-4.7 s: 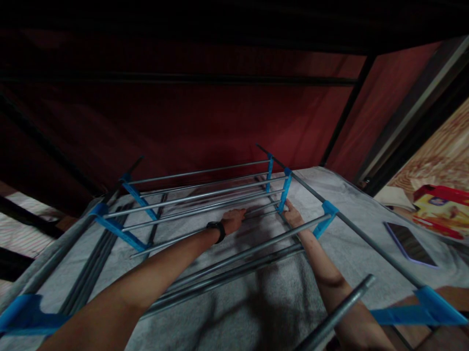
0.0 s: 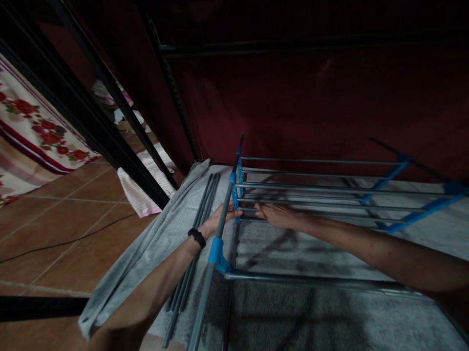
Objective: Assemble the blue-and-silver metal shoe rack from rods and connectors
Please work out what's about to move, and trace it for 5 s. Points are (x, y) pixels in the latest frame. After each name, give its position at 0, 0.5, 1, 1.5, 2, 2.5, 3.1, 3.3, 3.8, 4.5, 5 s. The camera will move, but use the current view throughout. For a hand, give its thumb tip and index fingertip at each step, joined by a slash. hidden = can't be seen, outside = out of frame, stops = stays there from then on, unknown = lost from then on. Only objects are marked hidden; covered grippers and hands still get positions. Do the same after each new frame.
left hand: (244, 215)/(244, 208) (243, 212)/(241, 207) (244, 210)/(244, 204) (246, 208)/(245, 205) (247, 206)/(245, 203) (249, 210)/(244, 206) unknown

